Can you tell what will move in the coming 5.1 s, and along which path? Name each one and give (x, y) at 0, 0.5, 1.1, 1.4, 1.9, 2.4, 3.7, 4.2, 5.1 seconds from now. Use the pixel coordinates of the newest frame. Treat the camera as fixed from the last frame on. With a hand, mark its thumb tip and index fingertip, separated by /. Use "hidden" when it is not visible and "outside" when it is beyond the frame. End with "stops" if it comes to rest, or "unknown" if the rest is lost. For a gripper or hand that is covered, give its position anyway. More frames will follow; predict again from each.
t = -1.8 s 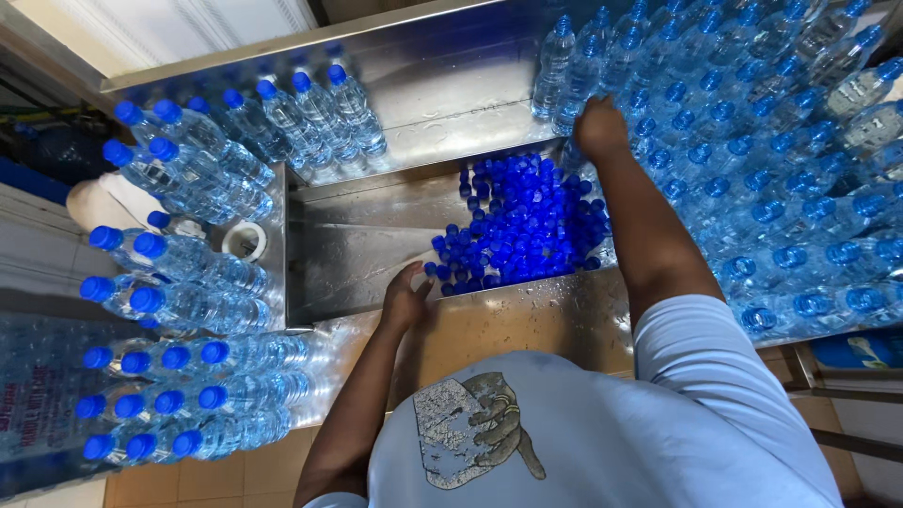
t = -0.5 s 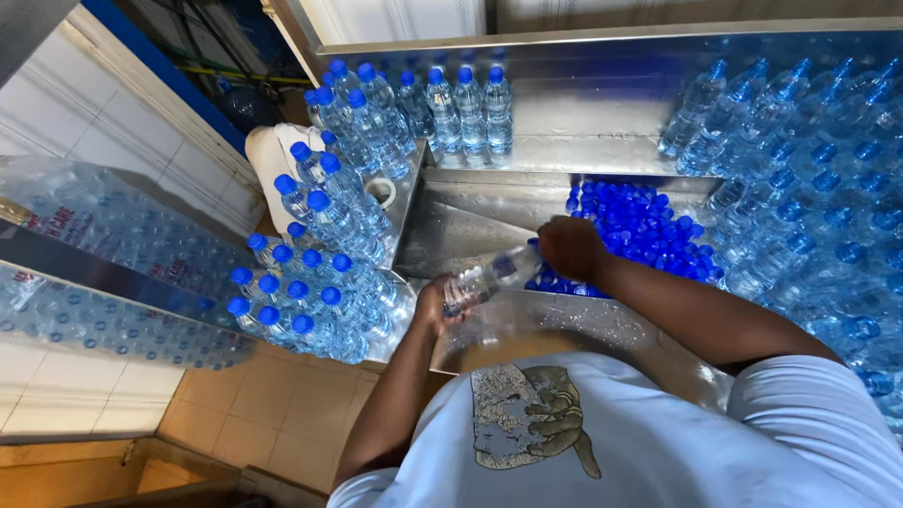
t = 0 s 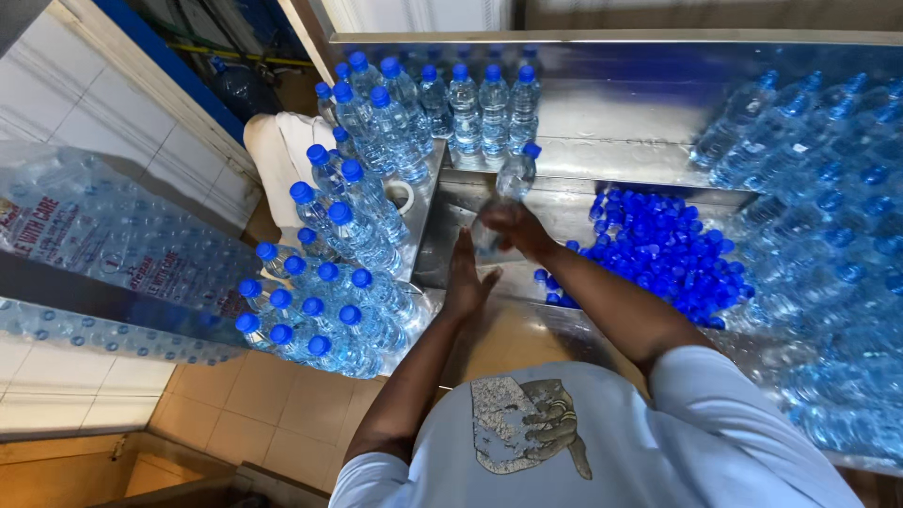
clear water bottle with blue cap: (508, 195) (461, 131) (453, 136) stops
clear water bottle with blue cap: hidden hidden hidden hidden (743, 158) (553, 275) (520, 239) (482, 139) (479, 140)
left hand: (497, 272)/(466, 234) (482, 307)/(477, 284) (523, 284)/(518, 267) (545, 279)/(540, 262) (533, 287)/(528, 269) (493, 255)/(505, 261) (478, 272)/(447, 239) (487, 317)/(469, 282) (534, 296)/(523, 270)
right hand: (484, 221)/(496, 205) (453, 161)/(479, 133) (528, 274)/(534, 267) (620, 190)/(619, 186) (761, 114)/(769, 103) (603, 242)/(586, 245) (522, 249)/(510, 256) (467, 164)/(503, 140) (582, 216)/(579, 214)

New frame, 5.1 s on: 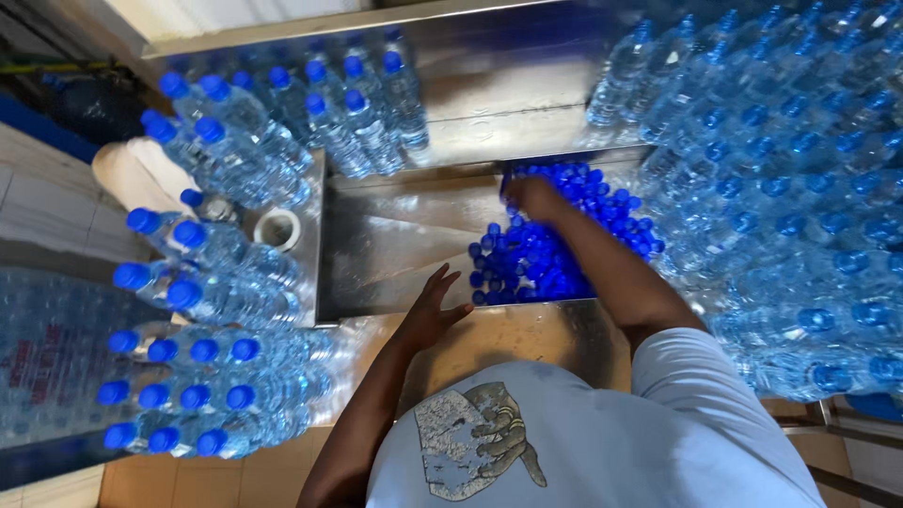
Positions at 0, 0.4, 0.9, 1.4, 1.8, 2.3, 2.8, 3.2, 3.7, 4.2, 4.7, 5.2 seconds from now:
clear water bottle with blue cap: hidden (620, 82) (607, 151) (470, 310) (461, 323) (455, 302) (434, 164) (408, 118) (412, 132) stops
clear water bottle with blue cap: hidden hidden hidden hidden hidden hidden hidden hidden hidden (774, 362) (687, 356) (522, 281)
left hand: (476, 306)/(459, 275) (475, 306)/(459, 277) (471, 288)/(456, 270) (402, 291)/(410, 299) (408, 300)/(411, 303) (403, 281)/(399, 281) (406, 293)/(375, 266) (400, 298)/(389, 274) (442, 268)/(439, 244) (527, 272)/(531, 250) (540, 284)/(548, 286) (481, 277)/(480, 272)
right hand: (511, 194)/(508, 192) (636, 23)/(636, 6) (586, 121)/(591, 118) (517, 252)/(500, 239) (499, 273)/(497, 264) (505, 235)/(501, 251) (417, 180)/(443, 152) (415, 155)/(435, 115) (487, 234)/(486, 221) (829, 350)/(840, 346) (711, 361)/(714, 352) (593, 261)/(574, 260)

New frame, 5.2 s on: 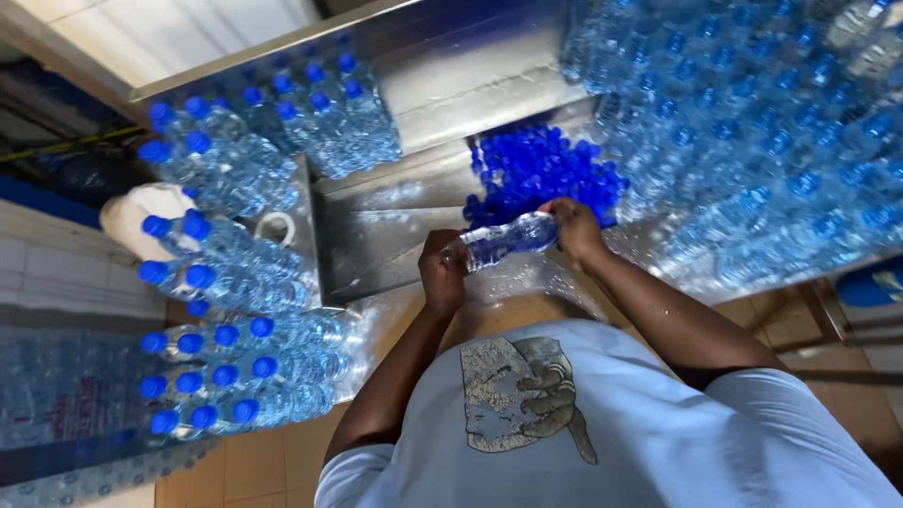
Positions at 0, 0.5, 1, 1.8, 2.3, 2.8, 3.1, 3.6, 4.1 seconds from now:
clear water bottle with blue cap: (501, 241) (461, 256) (446, 262) (372, 224) (332, 176) (332, 183) stops
left hand: (458, 238)/(456, 234) (408, 258)/(410, 265) (392, 260)/(395, 263) (400, 283)/(347, 261) (411, 311)/(384, 277) (401, 296)/(383, 268) (370, 295)/(363, 273) (425, 275)/(421, 251) (448, 257)/(447, 237)
right hand: (555, 202)/(539, 206) (496, 206)/(501, 207) (485, 218)/(488, 222) (373, 171)/(379, 170) (319, 170)/(326, 149) (344, 179)/(336, 167) (436, 299)/(432, 280) (461, 253)/(460, 244) (665, 128)/(682, 114)

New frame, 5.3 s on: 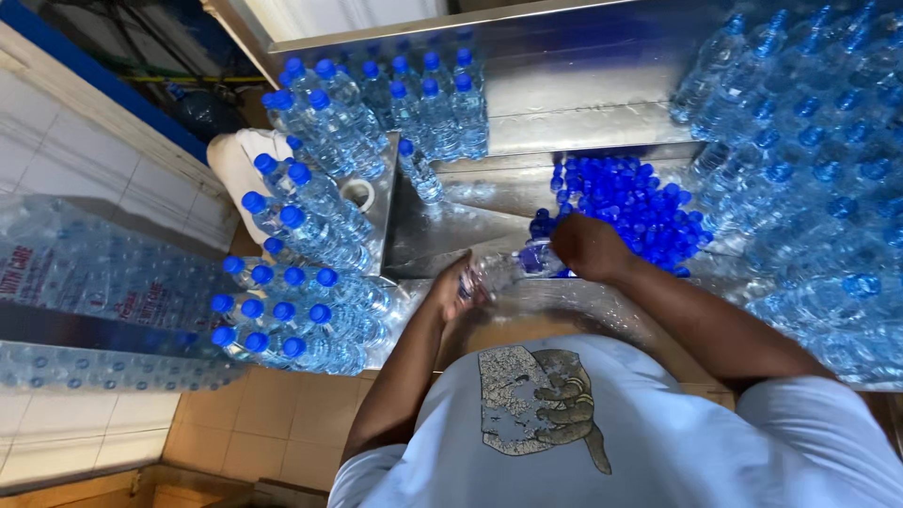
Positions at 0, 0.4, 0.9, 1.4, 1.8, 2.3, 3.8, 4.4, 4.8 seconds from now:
clear water bottle with blue cap: (508, 268) (504, 258) (458, 227) (403, 183) (419, 184) stops
clear water bottle with blue cap: hidden hidden hidden hidden hidden (766, 301) (527, 258) (440, 231) (417, 207)
left hand: (465, 249)/(478, 266) (458, 248)/(461, 260) (459, 281)/(425, 249) (441, 277)/(421, 252) (470, 264)/(456, 239) (543, 260)/(535, 237) (477, 244)/(482, 252) (426, 262)/(405, 245) (414, 234)/(437, 232)
right hand: (554, 238)/(555, 234) (556, 224)/(549, 230) (485, 176)/(489, 178) (402, 174)/(412, 155) (512, 269)/(519, 262) (781, 255)/(802, 252) (574, 227)/(569, 228) (484, 186)/(485, 197) (407, 202)/(417, 185)

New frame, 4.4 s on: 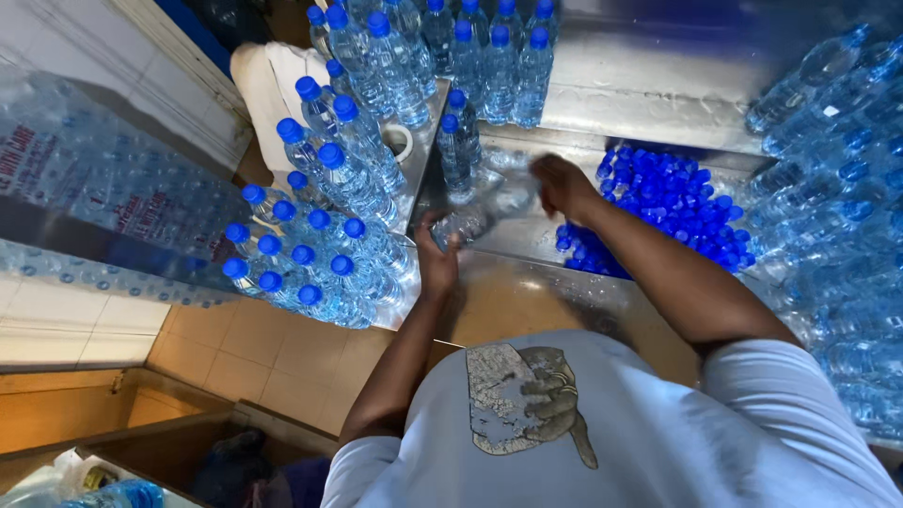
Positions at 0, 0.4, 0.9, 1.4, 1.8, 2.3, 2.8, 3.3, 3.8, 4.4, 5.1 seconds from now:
clear water bottle with blue cap: (484, 209) (464, 183) (447, 180) stops
clear water bottle with blue cap: hidden hidden hidden (799, 229) (712, 238) (578, 261) (567, 262) (574, 259) (570, 264) (529, 246) (505, 247)
left hand: (455, 234)/(436, 212) (442, 199)/(466, 200) (500, 201)/(482, 179) (517, 203)/(519, 213) (620, 266)/(614, 221) (604, 279)/(581, 241) (594, 280)/(575, 246) (598, 283)/(578, 243) (549, 258)/(555, 237) (477, 233)/(484, 245) (459, 236)/(466, 248)
right hand: (534, 164)/(531, 177) (446, 165)/(459, 148) (579, 247)/(583, 239) (828, 188)/(858, 187) (710, 213)/(724, 206) (564, 214)/(565, 213) (542, 229)/(545, 235) (572, 240)/(568, 232) (590, 243)/(586, 237) (581, 230)/(595, 223) (551, 216)/(563, 228)

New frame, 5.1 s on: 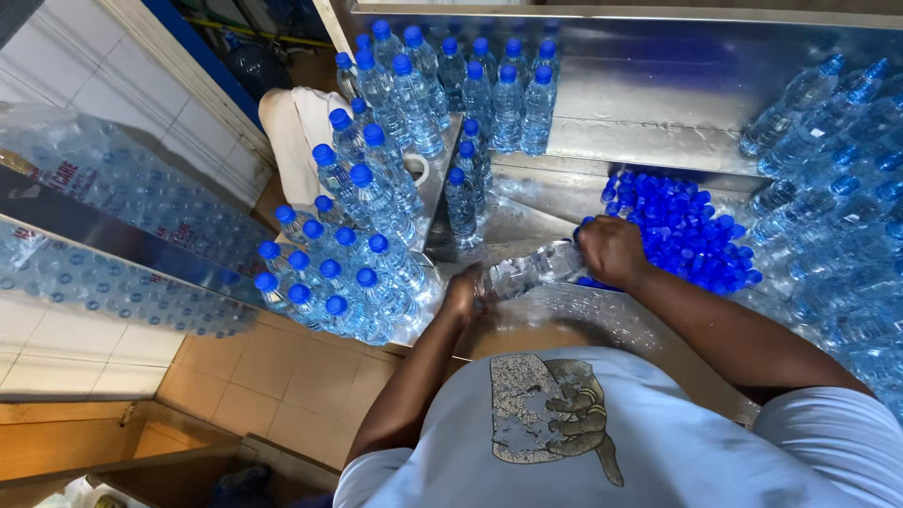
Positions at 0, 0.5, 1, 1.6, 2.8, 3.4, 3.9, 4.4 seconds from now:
clear water bottle with blue cap: (531, 271) (484, 227) (456, 235) stops
clear water bottle with blue cap: hidden hidden hidden (793, 227) (578, 272) (550, 290) (514, 201) (505, 160)
left hand: (483, 261)/(490, 273) (474, 273)/(462, 255) (505, 258)/(488, 239) (555, 280)/(553, 273) (521, 252)/(532, 264) (513, 268)/(515, 276) (511, 261)/(478, 228) (507, 271)/(488, 238)
right hand: (577, 239)/(588, 251) (502, 202)/(511, 209) (544, 205)/(551, 195) (816, 210)/(838, 200) (646, 260)/(649, 255) (612, 286)/(619, 283) (529, 180)/(522, 162) (542, 142)/(546, 144)

